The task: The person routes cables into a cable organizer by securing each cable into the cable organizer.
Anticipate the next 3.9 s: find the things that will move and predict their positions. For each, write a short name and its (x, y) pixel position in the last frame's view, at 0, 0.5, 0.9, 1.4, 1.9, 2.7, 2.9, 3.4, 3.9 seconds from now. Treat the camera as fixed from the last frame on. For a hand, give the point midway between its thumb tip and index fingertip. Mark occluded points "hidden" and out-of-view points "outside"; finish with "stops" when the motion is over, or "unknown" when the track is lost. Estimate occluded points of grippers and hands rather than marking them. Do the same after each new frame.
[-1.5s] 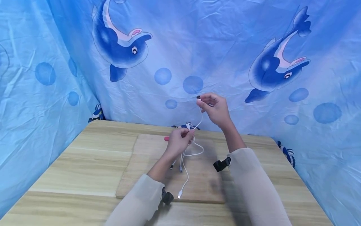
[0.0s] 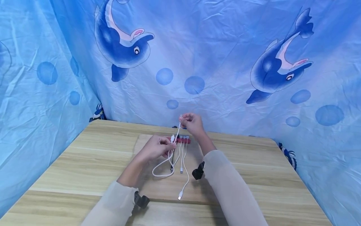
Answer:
long white USB cable: (167, 159) (168, 163) (166, 165) stops
left hand: (171, 150) (169, 155) (168, 158) (166, 161) (167, 162) (166, 161) (167, 162) (168, 162) (164, 161)
right hand: (177, 119) (174, 128) (174, 133) stops

